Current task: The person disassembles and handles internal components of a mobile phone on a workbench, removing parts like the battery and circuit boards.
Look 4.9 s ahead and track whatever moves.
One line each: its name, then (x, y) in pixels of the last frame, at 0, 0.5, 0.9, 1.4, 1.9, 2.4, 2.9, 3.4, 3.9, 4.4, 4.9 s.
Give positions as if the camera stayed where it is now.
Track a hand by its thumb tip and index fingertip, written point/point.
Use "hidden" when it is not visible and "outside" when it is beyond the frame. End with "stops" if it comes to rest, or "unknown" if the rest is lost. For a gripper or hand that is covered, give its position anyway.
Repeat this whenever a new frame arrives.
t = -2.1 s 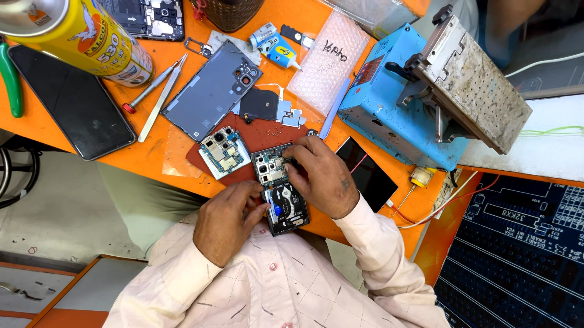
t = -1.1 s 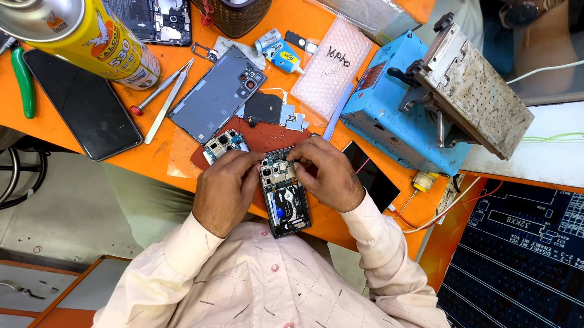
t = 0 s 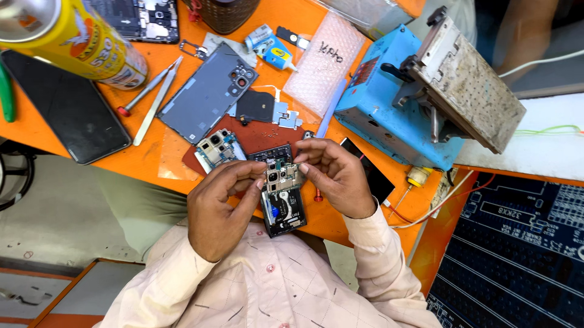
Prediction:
phone motherboard with camera modules: (283, 175) (354, 164) stops
left hand: (257, 182)/(260, 164) (244, 200)/(244, 180) (241, 220)/(239, 203) (258, 232)/(253, 209) (262, 222)/(253, 199) (267, 210)/(262, 190) (268, 211)/(265, 190) (273, 215)/(270, 191) (276, 229)/(276, 214) (258, 227)/(252, 210) (275, 216)/(268, 201)
right hand: (304, 168)/(301, 146) (373, 167)/(383, 151) (373, 166)/(384, 150) (373, 166)/(386, 151) (371, 167)/(382, 153) (295, 195)/(282, 174) (289, 190)/(276, 177) (295, 201)/(279, 187) (307, 206)/(287, 191) (299, 234)/(283, 225) (309, 235)/(292, 234)

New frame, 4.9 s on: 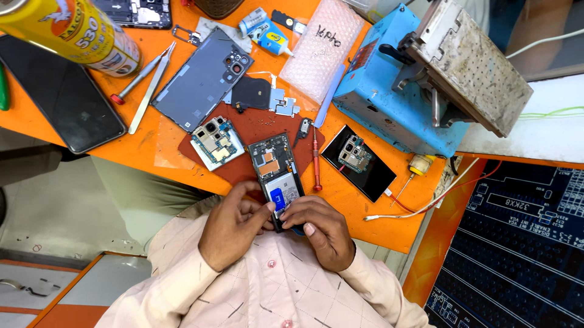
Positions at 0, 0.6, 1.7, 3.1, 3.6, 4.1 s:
opened phone chassis with flex cables: (276, 181) (279, 180) (261, 205) (265, 198) (268, 196) (271, 193)
silver phone battery with blue pull tab: (282, 192) (286, 191) (277, 207) (276, 210) (278, 213) hidden
left hand: (271, 208)/(264, 192) (274, 202)/(271, 197) (275, 237)/(279, 204) (286, 244)/(278, 196) (287, 239)/(267, 167) (286, 237)/(270, 171)
right hand: (306, 226)/(289, 225) (322, 218)/(295, 225) (280, 219)/(280, 207) (285, 217)/(287, 198) (292, 221)/(290, 198) (290, 225)/(291, 217)

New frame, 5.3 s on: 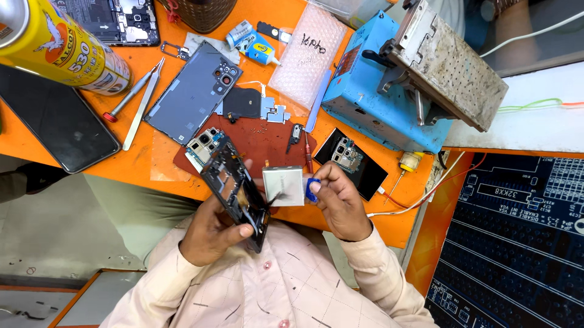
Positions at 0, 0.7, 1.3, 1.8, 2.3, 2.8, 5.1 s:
opened phone chassis with flex cables: (235, 193) (44, 210) (28, 211) outside outside outside hidden
silver phone battery with blue pull tab: (284, 187) (304, 190) (305, 184) (274, 180) (267, 180) (268, 180) (273, 184)
left hand: (252, 229)/(247, 166) (4, 268)/(82, 191) outside/(65, 193) outside/(32, 191) outside outside (68, 178)/(28, 179)
right hand: (314, 187)/(318, 187) (333, 186)/(331, 185) (326, 182)/(329, 179) (269, 201)/(270, 193) (267, 198)/(268, 191) (268, 199)/(269, 191) (344, 181)/(366, 161)

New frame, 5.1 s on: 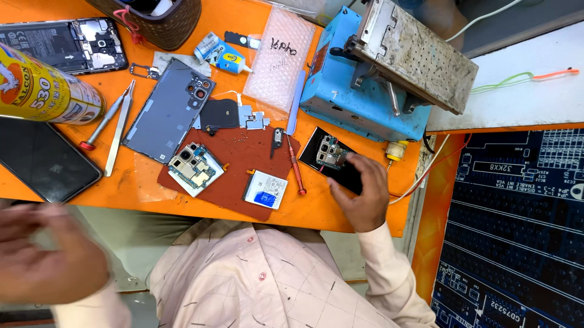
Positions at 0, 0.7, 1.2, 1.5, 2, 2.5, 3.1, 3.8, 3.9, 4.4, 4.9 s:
phone motherboard with camera modules: (332, 153) (328, 156) (331, 157) (315, 165) (270, 184) (241, 202) (226, 210) (193, 215) (155, 215) outside outside
left hand: (56, 212)/(16, 219) (279, 214)/(267, 176) (275, 221)/(265, 177) (273, 223)/(261, 182) (236, 217)/(211, 192) (230, 230)/(215, 182) (225, 232)/(207, 184) (201, 235)/(169, 193) (169, 231)/(120, 197) outside outside
right hand: (330, 180)/(349, 158) (330, 175)/(350, 141) (330, 175)/(356, 142) (315, 184)/(342, 150) (276, 201)/(289, 166) (250, 218)/(253, 186) (238, 222)/(232, 191) (236, 227)/(234, 184) (241, 222)/(241, 180) (256, 211)/(263, 171) (262, 210)/(270, 168)

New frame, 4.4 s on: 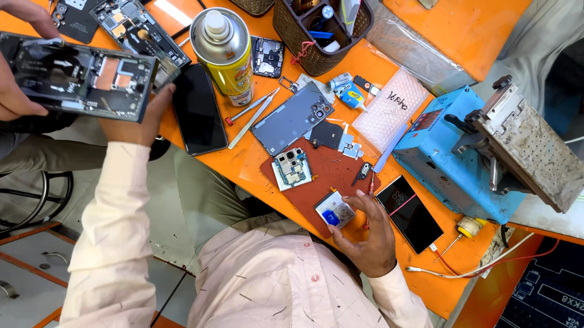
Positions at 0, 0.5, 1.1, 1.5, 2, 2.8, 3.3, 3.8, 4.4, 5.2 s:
phone motherboard with camera modules: (164, 73) (147, 43) (152, 49) (152, 49) (152, 49) (152, 49) (166, 47) (148, 43) (320, 209) (348, 218)
phone chassis with black display: (78, 78) (78, 78) (78, 78) (127, 82) (133, 93) (238, 209) (329, 213) (408, 217) (410, 219) (411, 224)
left hand: (170, 90)/(135, 67) (151, 60)/(124, 33) (176, 88)/(148, 64) (94, 107)/(124, 74) (114, 106)/(102, 73) (232, 218)/(243, 209) (174, 67)/(159, 33) (160, 64)/(147, 37) (318, 221)/(323, 191) (349, 246)/(348, 192)
right hand: (333, 226)/(360, 193) (337, 227)/(366, 193) (338, 228)/(369, 195) (342, 227)/(374, 194) (344, 227)/(375, 195) (273, 224)/(260, 214) (346, 234)/(338, 221) (411, 246)/(409, 232) (409, 246)/(411, 228) (411, 249)/(415, 230)

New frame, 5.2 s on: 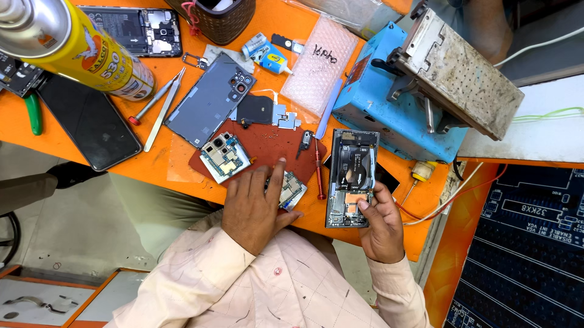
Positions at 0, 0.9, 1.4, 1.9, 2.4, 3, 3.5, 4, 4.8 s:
phone motherboard with camera modules: (287, 190) (260, 197) (192, 197) (176, 197) (211, 202) (238, 200) (281, 187) (282, 188) (280, 184)
silver phone battery with blue pull tab: (293, 198) (267, 205) (206, 202) (188, 201) (221, 207) (244, 206) (286, 191) (285, 194) (285, 196)
phone chassis with black display: (352, 179) (339, 169) (320, 180) (299, 192) (331, 193) (325, 217) (337, 214) (344, 224) (353, 197)
left hand: (299, 216)/(282, 162) (267, 219)/(258, 178) (209, 214)/(186, 184) (194, 214)/(170, 186) (222, 222)/(208, 190) (245, 221)/(237, 188) (280, 209)/(288, 178) (276, 214)/(288, 178) (296, 245)/(318, 226)
right hand: (362, 202)/(363, 181) (350, 193)/(351, 171) (332, 201)/(331, 181) (325, 201)/(317, 186) (355, 197)/(350, 181) (350, 200)/(355, 181) (354, 201)/(350, 172) (373, 200)/(341, 169) (362, 151)/(352, 136)

